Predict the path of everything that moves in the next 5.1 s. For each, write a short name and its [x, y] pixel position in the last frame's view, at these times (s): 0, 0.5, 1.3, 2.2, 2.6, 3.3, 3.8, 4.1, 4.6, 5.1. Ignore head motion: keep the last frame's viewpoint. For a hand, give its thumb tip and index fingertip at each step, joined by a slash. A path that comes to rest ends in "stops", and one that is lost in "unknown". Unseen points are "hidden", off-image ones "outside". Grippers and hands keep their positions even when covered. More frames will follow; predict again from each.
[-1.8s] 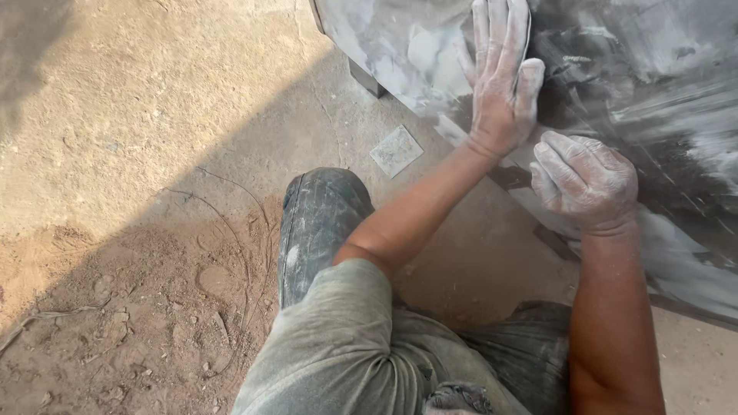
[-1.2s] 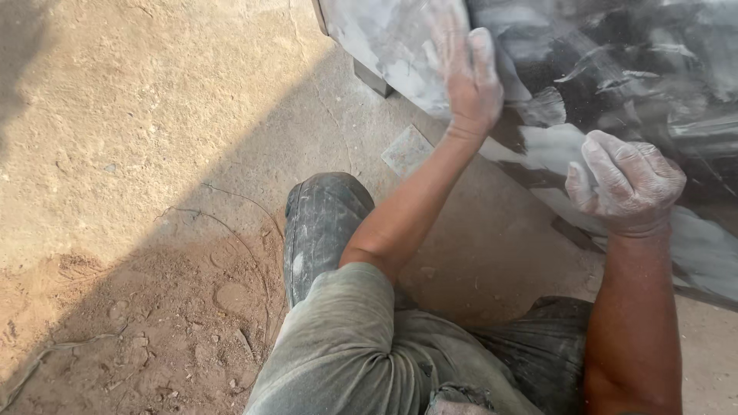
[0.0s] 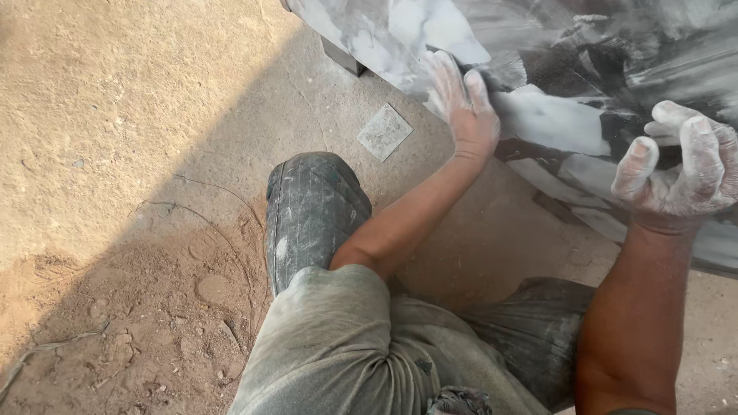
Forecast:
dark sandpaper pad: [459, 76] [502, 87] [428, 49] [463, 71] [485, 47] [426, 35] [389, 28] [460, 82] [515, 116] [487, 118]
left hand: [490, 72]/[455, 43] [505, 80]/[459, 60] [446, 62]/[416, 45] [496, 77]/[454, 50] [501, 41]/[462, 24] [479, 13]/outside [423, 14]/[404, 6] [502, 89]/[478, 48] [483, 157]/[520, 128] [468, 96]/[478, 94]
right hand: [638, 126]/[674, 111] [614, 118]/[636, 102] [584, 132]/[597, 115] [586, 131]/[618, 111] [570, 171]/[610, 147] [592, 192]/[627, 168] [514, 175]/[524, 149] [568, 132]/[576, 82] [593, 16]/outside [527, 63]/[567, 43]

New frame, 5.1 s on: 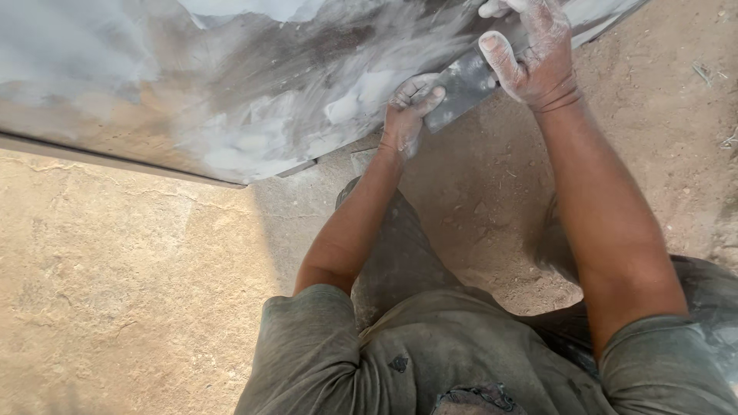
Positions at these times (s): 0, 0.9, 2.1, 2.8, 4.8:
dark sandpaper pad: [461, 88] [481, 28] outside outside outside
left hand: [437, 92]/[437, 83] [408, 86]/[427, 75] [426, 81]/[425, 73] [535, 63]/[559, 42] outside
right hand: [487, 46]/[495, 14] [513, 6]/outside outside outside outside

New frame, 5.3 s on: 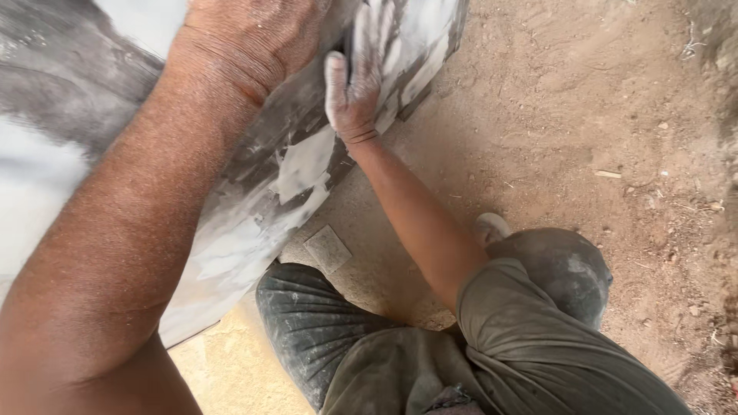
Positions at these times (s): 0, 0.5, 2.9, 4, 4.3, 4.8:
dark sandpaper pad: [352, 48] [387, 98] [333, 168] [345, 150] [348, 144] [396, 112]
left hand: [311, 44]/[322, 13] [335, 64]/[330, 46] [355, 57]/[352, 57] [317, 175]/[327, 142] [320, 176]/[327, 141] [331, 169]/[332, 140]
right hand: [371, 51]/[410, 21] [382, 77]/[396, 64] [331, 150]/[354, 119] [404, 99]/[418, 96] [350, 147]/[379, 118] [405, 103]/[418, 98]

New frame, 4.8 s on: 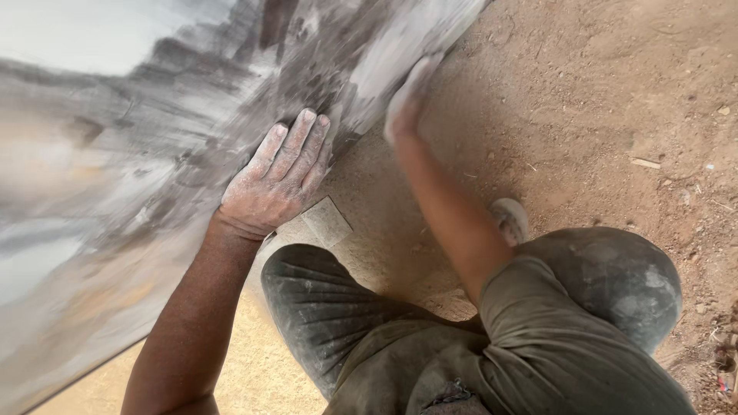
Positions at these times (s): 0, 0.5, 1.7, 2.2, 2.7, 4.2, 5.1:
dark sandpaper pad: [408, 78] [456, 18] outside [397, 88] [401, 85] [341, 132] [342, 142]
left hand: [327, 166]/[329, 132] [329, 157]/[337, 125] [373, 126]/[363, 112] [366, 175]/[351, 148] [351, 166]/[348, 149] [334, 195]/[333, 189] [324, 195]/[322, 180]
right hand: [422, 70]/[437, 60] [456, 13]/outside [447, 32]/[450, 29] [429, 65]/[423, 65] [419, 68]/[433, 68] [357, 123]/[362, 109] [366, 121]/[349, 115]

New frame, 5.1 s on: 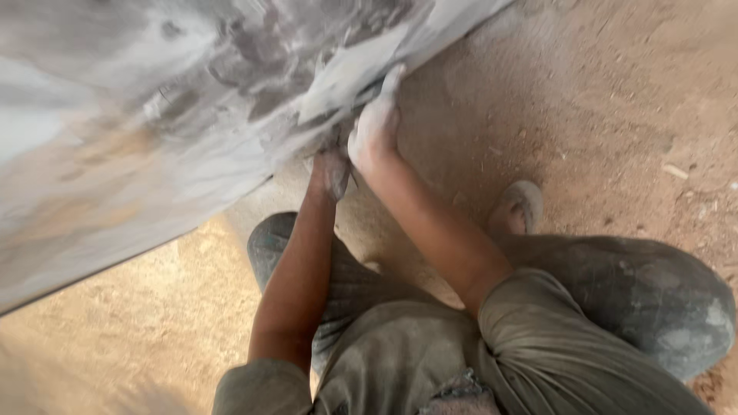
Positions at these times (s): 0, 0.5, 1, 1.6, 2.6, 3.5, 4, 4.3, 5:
dark sandpaper pad: [376, 88] [431, 59] [403, 65] [479, 18] [467, 19] outside [456, 33] [425, 41] [305, 94]
left hand: [342, 145]/[340, 129] [349, 147]/[341, 125] [357, 143]/[344, 123] [357, 163]/[345, 115] [356, 189]/[367, 163] [370, 181]/[370, 143] [351, 166]/[337, 126] [330, 160]/[319, 141] [325, 163]/[319, 134]
right hand: [412, 67]/[387, 58] [454, 47]/[425, 51] [440, 45]/[430, 44] [473, 35]/[479, 30] [477, 21]/[499, 9] outside [459, 33]/[473, 30] [370, 77]/[417, 35] [285, 137]/[285, 96]

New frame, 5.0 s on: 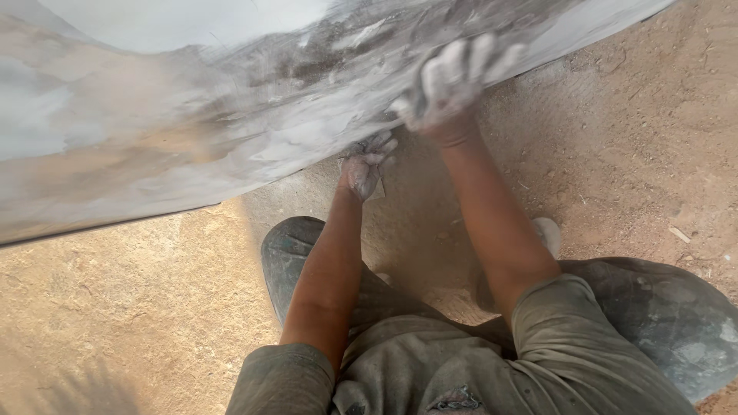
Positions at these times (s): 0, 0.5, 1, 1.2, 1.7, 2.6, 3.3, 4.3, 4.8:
dark sandpaper pad: [436, 71] [376, 101] [376, 107] [388, 116] [459, 49] [530, 2] [471, 83] [543, 18] [494, 91]
left hand: [378, 156]/[374, 128] [376, 140]/[378, 129] [379, 149]/[386, 133] [381, 143]/[384, 130] [387, 163]/[384, 136] [391, 151]/[385, 122] [398, 146]/[393, 119] [388, 137]/[385, 115] [392, 140]/[387, 117]
right hand: [390, 112]/[427, 67] [357, 129]/[382, 90] [360, 125]/[382, 100] [370, 124]/[394, 92] [424, 88]/[472, 48] [489, 27]/outside [458, 86]/[504, 51] [474, 85]/[456, 59] [505, 132]/[480, 112]

